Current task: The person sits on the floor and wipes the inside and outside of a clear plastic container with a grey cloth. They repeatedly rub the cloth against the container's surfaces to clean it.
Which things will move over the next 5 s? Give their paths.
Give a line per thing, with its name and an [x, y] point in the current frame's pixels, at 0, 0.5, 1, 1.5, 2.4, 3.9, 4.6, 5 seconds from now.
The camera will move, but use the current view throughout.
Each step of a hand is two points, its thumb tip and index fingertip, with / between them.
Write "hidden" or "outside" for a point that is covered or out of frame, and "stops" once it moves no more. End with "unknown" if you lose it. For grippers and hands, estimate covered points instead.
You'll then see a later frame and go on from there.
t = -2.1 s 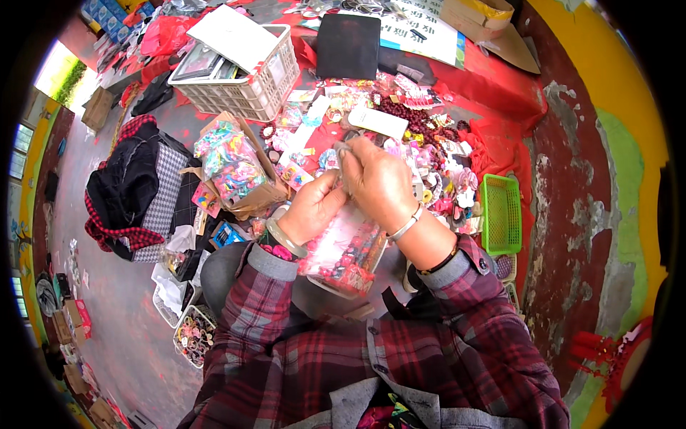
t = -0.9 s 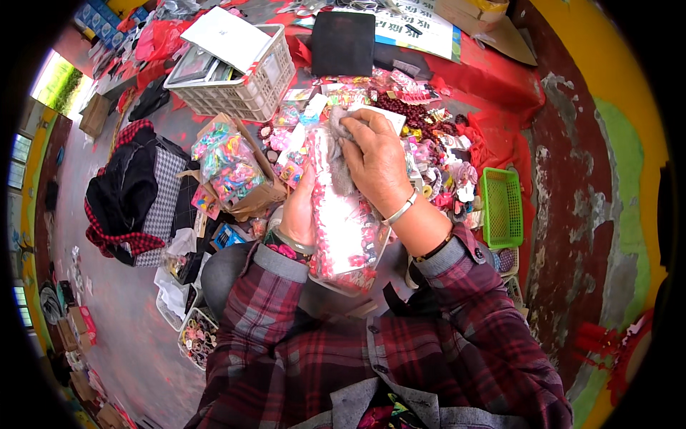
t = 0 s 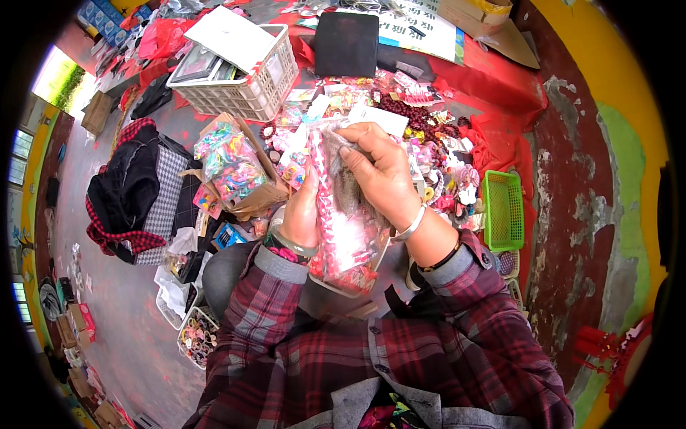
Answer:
grey cloth: [343, 172] [328, 191] [350, 203] [376, 148] [389, 147] [338, 224] [298, 169] [344, 202]
clear pack of pink hair clips on white card: [343, 202] [332, 195] [287, 173] [311, 180] [352, 213] [329, 205] [297, 180] [350, 218]
left hand: [307, 164]/[342, 151] [289, 159]/[324, 147] [239, 149]/[279, 129] [260, 149]/[304, 132] [327, 169]/[358, 168] [300, 172]/[321, 154] [255, 152]/[287, 139] [318, 168]/[348, 158]
right hand: [346, 153]/[339, 135] [333, 174]/[323, 162] [342, 173]/[328, 157] [393, 131]/[383, 114] [409, 125]/[384, 113] [307, 209]/[296, 165] [299, 241]/[284, 197] [327, 159]/[334, 120]

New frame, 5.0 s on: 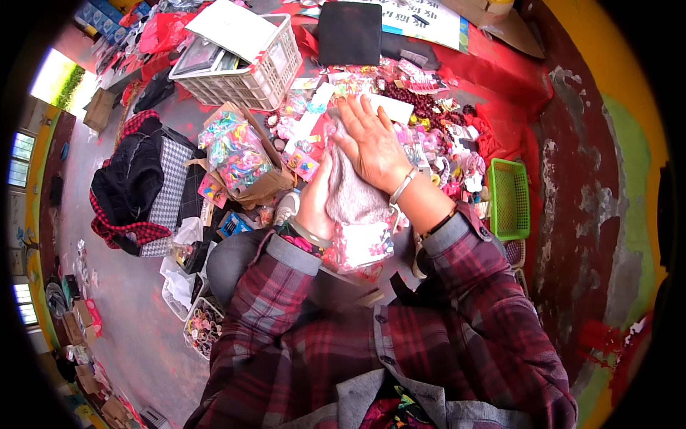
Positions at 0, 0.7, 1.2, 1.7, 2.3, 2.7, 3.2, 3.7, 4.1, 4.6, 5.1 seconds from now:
grey cloth: [352, 188] [309, 138] [354, 206] [303, 163] [358, 172] [406, 124] [361, 166] [330, 152] [337, 131] [335, 132] [361, 140]
clear pack of pink hair clips on white card: [357, 204] [307, 169] [352, 197] [303, 164] [361, 204] [317, 173] [321, 168] [325, 167] [334, 176] [330, 175] [354, 191]
left hand: [325, 154]/[355, 144] [266, 137]/[297, 124] [320, 151]/[347, 142] [262, 137]/[290, 124] [331, 164]/[356, 161] [270, 143]/[306, 127] [277, 142]/[307, 128] [282, 144]/[330, 130] [285, 167]/[315, 140] [294, 156]/[322, 143] [319, 178]/[354, 162]
right hand: [334, 144]/[340, 106] [319, 211]/[301, 172] [332, 153]/[335, 115] [312, 231]/[295, 188] [367, 117]/[360, 121] [432, 96]/[416, 100] [351, 141]/[332, 133] [323, 178]/[324, 148] [316, 208]/[301, 160] [321, 189]/[317, 145] [347, 141]/[358, 103]

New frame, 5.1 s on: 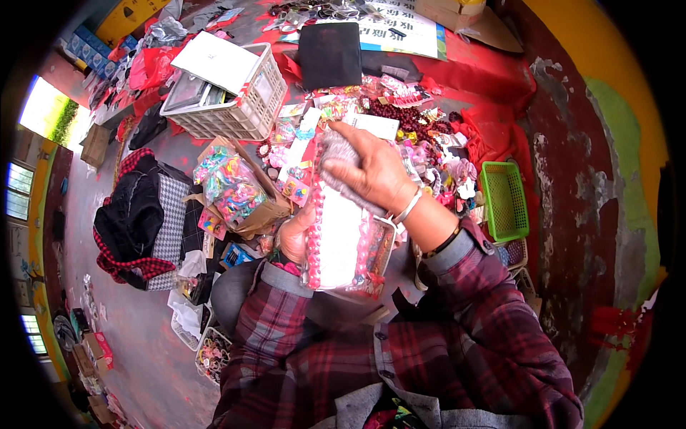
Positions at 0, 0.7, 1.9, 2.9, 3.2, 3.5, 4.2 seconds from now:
grey cloth: [341, 166] [407, 135] [371, 142] [326, 198] [375, 160] [333, 205] [374, 201]
clear pack of pink hair clips on white card: [341, 214] [353, 206] [333, 199] [287, 192] [270, 178] [276, 181] [307, 200]
left hand: [306, 206]/[340, 187] [327, 230]/[342, 191] [315, 185]/[333, 178] [275, 171]/[295, 157] [243, 173]/[263, 155] [260, 172]/[278, 156] [296, 179]/[312, 171]
right hand: [327, 169]/[335, 129] [411, 100]/[398, 108] [371, 119]/[374, 122] [325, 182]/[313, 160] [378, 120]/[350, 150] [316, 184]/[309, 174] [350, 178]/[342, 170]

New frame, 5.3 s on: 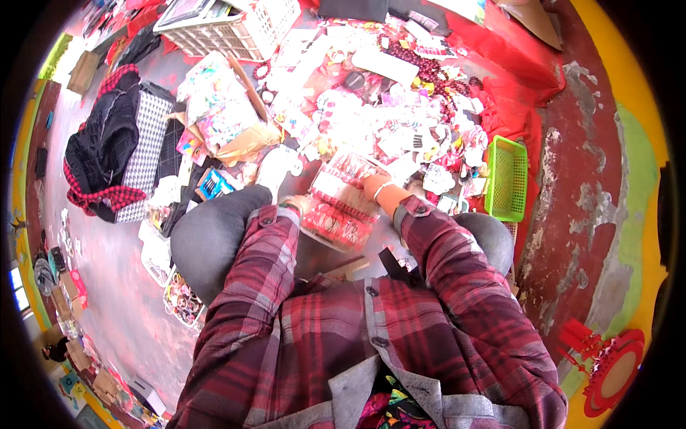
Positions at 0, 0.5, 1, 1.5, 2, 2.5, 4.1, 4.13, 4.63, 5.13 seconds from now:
grey cloth: hidden hidden [401, 128] [390, 131] [404, 97] [431, 154] [387, 119] [392, 117] [412, 81] [409, 35]
clear pack of pink hair clips on white card: [345, 193] [354, 208] stops
clear pack of multicoloured hair clips: [384, 120] [384, 120] [368, 124] [358, 128] [361, 110] [242, 103] [354, 175] [357, 177] [359, 170] [343, 133]
left hand: [306, 203]/[303, 203] [305, 177]/[306, 175] [300, 140]/[308, 128] [322, 148]/[328, 137] [306, 94]/[326, 100] [189, 93]/[235, 53] [330, 134]/[365, 118] [337, 140]/[364, 119] [342, 150]/[366, 112] [311, 124]/[328, 93]
right hand: [367, 194]/[363, 189] [369, 173]/[367, 171] [404, 126]/[418, 121] [403, 121]/[417, 123] [405, 81]/[415, 80] [458, 122]/[420, 75] [384, 68]/[392, 76] [389, 64]/[395, 75] [449, 46]/[433, 51] [431, 46]/[402, 36]

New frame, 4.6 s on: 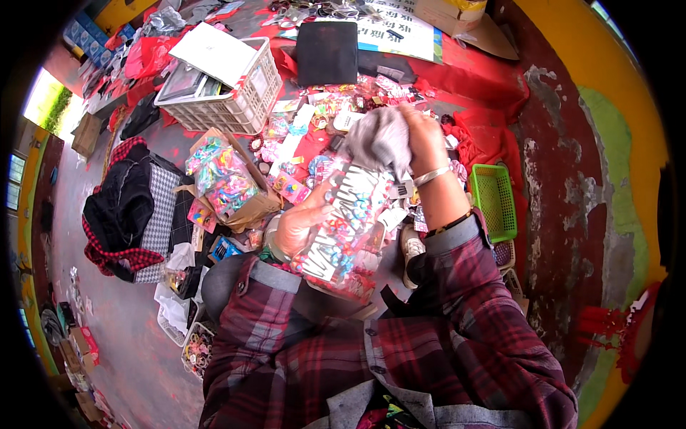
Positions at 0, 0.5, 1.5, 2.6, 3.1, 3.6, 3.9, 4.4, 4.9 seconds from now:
grey cloth: [379, 139] [366, 104] [307, 143] [368, 146] [382, 144] [354, 160] [376, 131] [291, 196] [316, 162]
clear pack of multicoloured hair clips: [343, 220] [328, 193] [315, 193] [327, 184] [354, 186] [339, 196] [305, 188] [302, 187] [308, 192]
left hand: [329, 207]/[345, 173] [303, 190]/[314, 162] [286, 170]/[310, 158] [292, 178]/[311, 162] [330, 182]/[335, 163] [340, 199]/[344, 177] [275, 180]/[315, 164] [271, 175]/[307, 158] [266, 169]/[306, 153]
right hand: [403, 101]/[392, 109] [383, 111]/[361, 106] [318, 180]/[304, 155] [375, 122]/[353, 118] [380, 121]/[375, 115] [362, 128]/[354, 124] [398, 107]/[378, 97] [288, 243]/[280, 220] [306, 212]/[289, 184]

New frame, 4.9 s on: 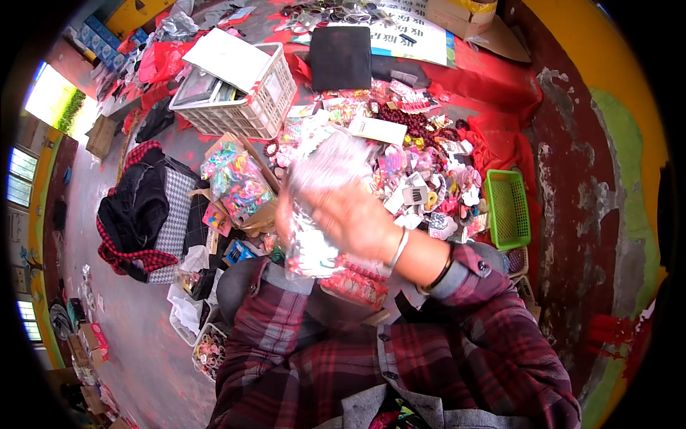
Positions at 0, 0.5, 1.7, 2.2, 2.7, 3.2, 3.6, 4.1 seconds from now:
grey cloth: [330, 169] [350, 132] [301, 190] [320, 157] [321, 204] [316, 206] [318, 197] [319, 199]
clear pack of multicoloured hair clips: [322, 198] [332, 215] [306, 183] [332, 203] [309, 189] [312, 185] stops
left hand: [281, 176]/[320, 160] [307, 188]/[337, 174] [284, 181]/[306, 164] [318, 186]/[338, 176] [289, 175]/[312, 163] [293, 186]/[318, 174] [296, 183]/[317, 168] [292, 181]/[314, 168]
right hand: [319, 218]/[303, 191] [328, 181]/[328, 153] [315, 237]/[303, 213] [328, 193]/[318, 168] [335, 217]/[329, 206] [336, 237]/[321, 219] [333, 232]/[328, 221] [331, 230]/[322, 223]

